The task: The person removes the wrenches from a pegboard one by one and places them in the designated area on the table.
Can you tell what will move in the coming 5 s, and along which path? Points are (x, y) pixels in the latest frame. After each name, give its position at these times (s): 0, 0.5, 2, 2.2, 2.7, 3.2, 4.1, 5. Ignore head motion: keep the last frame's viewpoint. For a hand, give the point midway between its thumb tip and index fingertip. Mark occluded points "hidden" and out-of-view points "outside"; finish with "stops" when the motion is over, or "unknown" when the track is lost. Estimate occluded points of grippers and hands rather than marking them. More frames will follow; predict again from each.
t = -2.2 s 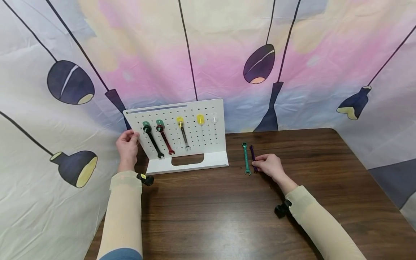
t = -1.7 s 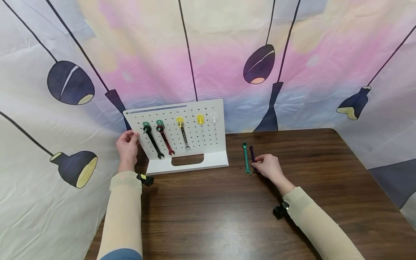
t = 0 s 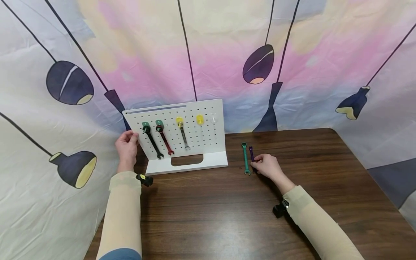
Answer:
right hand: (249, 163) (248, 162) (251, 159) (251, 159) (252, 157) (248, 153) (230, 152) (212, 148)

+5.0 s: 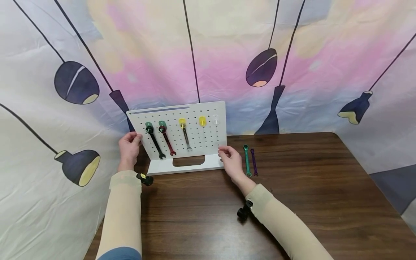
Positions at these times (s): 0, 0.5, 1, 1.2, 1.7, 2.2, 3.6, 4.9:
silver wrench: (186, 137) (186, 137) (186, 137) (186, 137) (186, 137) (185, 138) (184, 139) (186, 148)
right hand: (214, 149) (202, 146) (188, 141) (185, 140) (182, 138) (180, 138) (178, 139) (180, 154)

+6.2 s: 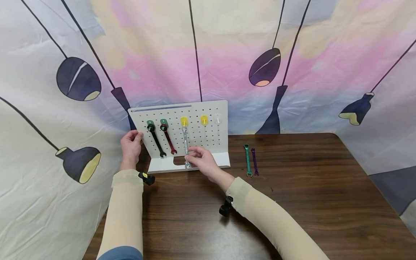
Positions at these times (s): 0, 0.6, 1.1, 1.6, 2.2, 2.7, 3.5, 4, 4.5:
silver wrench: (186, 147) (186, 148) (185, 148) (186, 146) (187, 150) (197, 151) (221, 156) (234, 158) (242, 158)
right hand: (180, 154) (181, 154) (180, 154) (180, 152) (182, 156) (191, 158) (216, 163) (229, 164) (238, 164)

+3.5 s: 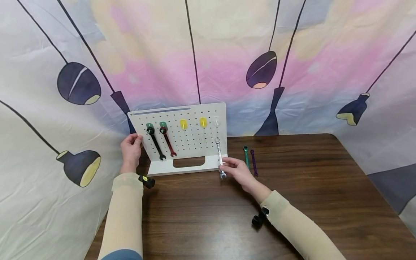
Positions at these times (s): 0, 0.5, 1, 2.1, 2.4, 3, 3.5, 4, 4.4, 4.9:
silver wrench: (220, 157) (233, 160) (241, 159) (257, 161) (260, 161) stops
right hand: (215, 164) (228, 165) (237, 165) (254, 166) (256, 166) stops

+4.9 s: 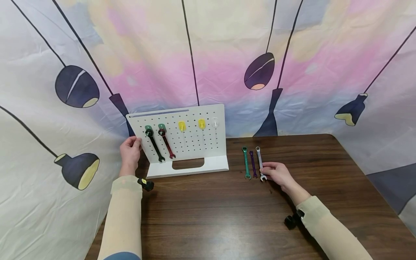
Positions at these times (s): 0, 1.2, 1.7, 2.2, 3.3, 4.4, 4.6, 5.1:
right hand: (257, 168) (256, 167) (257, 167) (257, 167) (258, 166) (242, 152) (234, 152) (217, 153)

